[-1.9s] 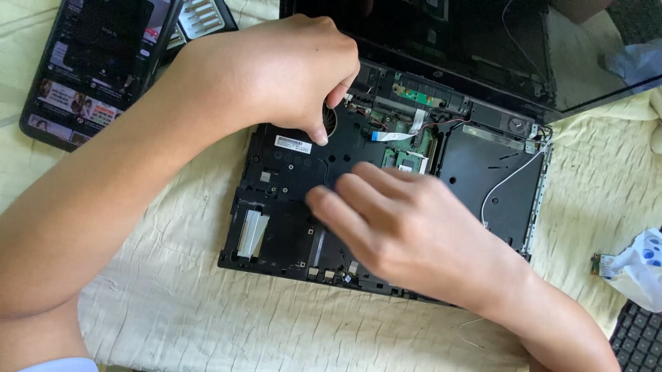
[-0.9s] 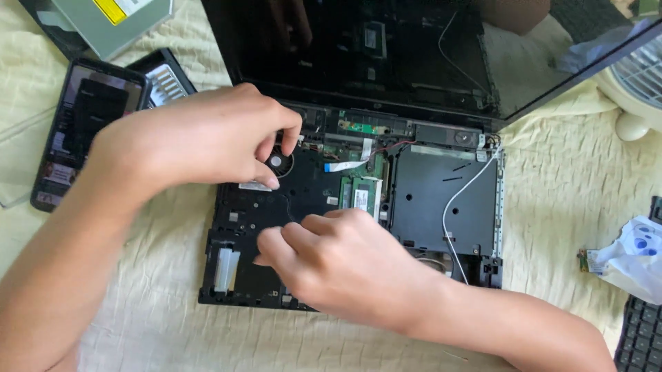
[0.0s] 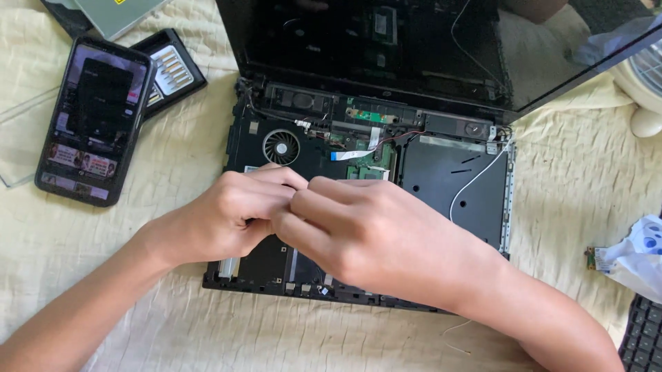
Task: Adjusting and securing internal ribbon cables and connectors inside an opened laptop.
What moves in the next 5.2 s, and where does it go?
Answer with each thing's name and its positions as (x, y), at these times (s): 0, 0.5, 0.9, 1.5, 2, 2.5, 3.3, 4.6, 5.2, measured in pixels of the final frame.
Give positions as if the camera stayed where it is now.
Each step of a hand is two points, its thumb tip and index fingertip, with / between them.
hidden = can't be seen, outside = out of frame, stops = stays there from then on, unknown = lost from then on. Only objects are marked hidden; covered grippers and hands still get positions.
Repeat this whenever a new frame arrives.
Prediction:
left hand: (281, 224)/(286, 231) (293, 264)/(310, 215) (284, 233)/(302, 237) (287, 234)/(304, 219) (283, 225)/(299, 229) (288, 247)/(300, 228) (258, 232)/(264, 206) (241, 226)/(256, 199) (239, 226)/(256, 197)
right hand: (317, 231)/(297, 224) (277, 234)/(316, 234) (318, 241)/(301, 234) (267, 219)/(288, 201) (302, 218)/(300, 224) (307, 220)/(306, 224) (241, 208)/(266, 197) (225, 209)/(254, 198) (223, 204)/(256, 199)

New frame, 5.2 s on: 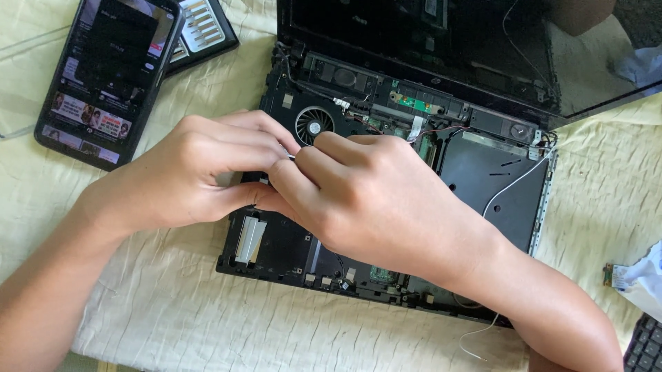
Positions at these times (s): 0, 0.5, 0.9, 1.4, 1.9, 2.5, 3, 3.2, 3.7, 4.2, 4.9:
silver precision screwdriver: hidden hidden hidden (288, 189) hidden hidden hidden hidden hidden hidden (282, 202)
left hand: (273, 209)/(298, 180) (274, 208)/(271, 194) (275, 209)/(277, 200) (266, 201)/(284, 186) (272, 204)/(294, 178) (288, 210)/(289, 186) (279, 209)/(285, 194) (300, 223)/(270, 197) (275, 209)/(295, 192) (281, 219)/(295, 194) (277, 218)/(285, 193)
right hand: (265, 184)/(305, 183) (277, 190)/(296, 193) (297, 190)/(288, 188) (270, 186)/(309, 173) (291, 190)/(285, 187) (282, 184)/(295, 181) (284, 207)/(285, 213) (276, 193)/(297, 197) (282, 208)/(260, 197) (286, 210)/(276, 214) (280, 211)/(275, 207)

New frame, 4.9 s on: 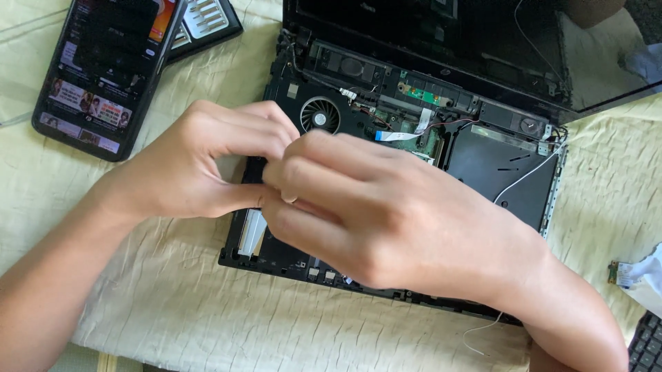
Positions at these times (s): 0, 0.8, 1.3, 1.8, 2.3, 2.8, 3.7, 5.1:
silver precision screwdriver: (289, 196) hidden hidden hidden hidden (278, 208) hidden hidden
left hand: (282, 212)/(291, 187) (280, 202)/(297, 187) (289, 213)/(282, 193) (285, 223)/(313, 165) (276, 200)/(302, 205) (272, 209)/(295, 194) (285, 205)/(302, 196) (281, 199)/(309, 196)
right hand: (288, 206)/(284, 202) (295, 199)/(281, 192) (260, 177)/(301, 185) (284, 180)/(301, 189) (332, 209)/(292, 195) (264, 185)/(301, 200) (274, 170)/(301, 175) (307, 181)/(298, 181)

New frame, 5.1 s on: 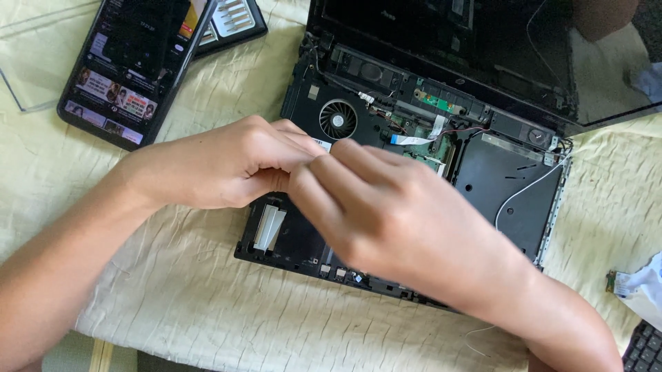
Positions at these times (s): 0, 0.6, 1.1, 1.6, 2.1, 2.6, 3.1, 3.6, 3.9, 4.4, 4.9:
silver precision screwdriver: hidden (326, 153) (325, 156) (320, 152) hidden hidden hidden hidden (313, 152) hidden hidden
left hand: (294, 196)/(323, 194) (324, 172)/(339, 153) (319, 174)/(331, 160) (311, 166)/(325, 157) (311, 171)/(332, 161) (330, 177)/(323, 154) (323, 181)/(332, 144) (323, 185)/(323, 158) (339, 187)/(303, 158) (313, 182)/(340, 155) (330, 177)/(332, 148)
right hand: (325, 178)/(317, 178) (335, 161)/(328, 140) (335, 163)/(328, 148) (312, 142)/(346, 168) (346, 166)/(327, 156) (303, 136)/(343, 143) (343, 157)/(332, 146) (303, 161)/(326, 143) (307, 145)/(338, 136) (328, 161)/(328, 165) (309, 143)/(331, 136)

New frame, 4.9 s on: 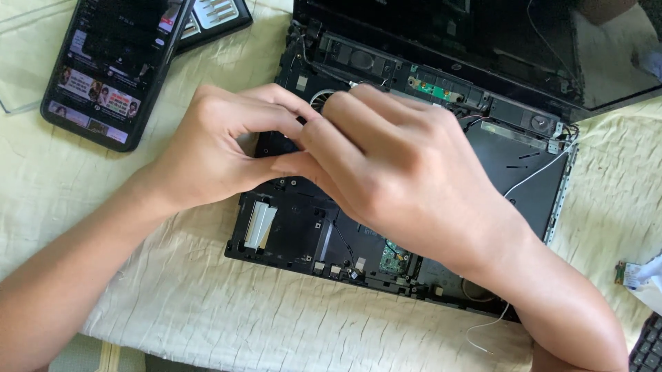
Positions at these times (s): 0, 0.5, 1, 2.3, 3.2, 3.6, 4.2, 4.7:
left hand: (318, 172)/(319, 143) (298, 176)/(309, 165) (298, 177)/(321, 155) (306, 181)/(323, 154) (320, 176)/(310, 151) (304, 178)/(307, 155) (302, 171)/(318, 158) (307, 183)/(319, 158)
right hand: (291, 137)/(311, 129) (303, 169)/(280, 165) (312, 170)/(307, 173) (298, 162)/(285, 156) (294, 142)/(305, 142) (293, 178)/(296, 168) (340, 176)/(292, 161) (308, 145)/(315, 150)

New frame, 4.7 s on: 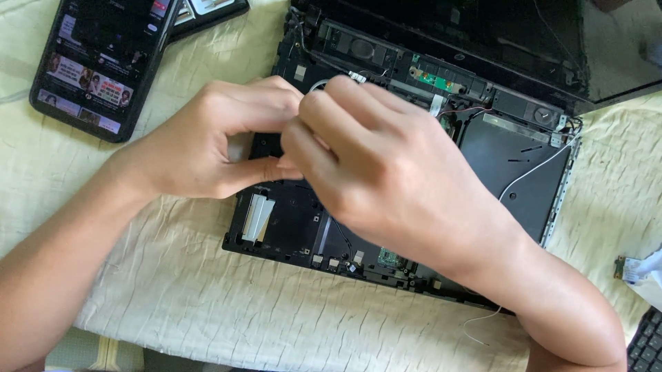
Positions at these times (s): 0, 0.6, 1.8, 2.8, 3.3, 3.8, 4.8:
silver precision screwdriver: hidden hidden hidden hidden hidden (302, 144) (536, 153)
left hand: (305, 177)/(317, 152) (289, 152)/(310, 157) (311, 178)/(311, 140) (299, 154)/(303, 163) (297, 163)/(301, 172) (300, 167)/(316, 156) (336, 176)/(351, 153)
right hand: (305, 138)/(313, 144) (320, 143)/(293, 137) (280, 110)/(315, 114) (344, 147)/(333, 155) (305, 146)/(317, 151) (303, 133)/(319, 131) (540, 155)/(561, 157)

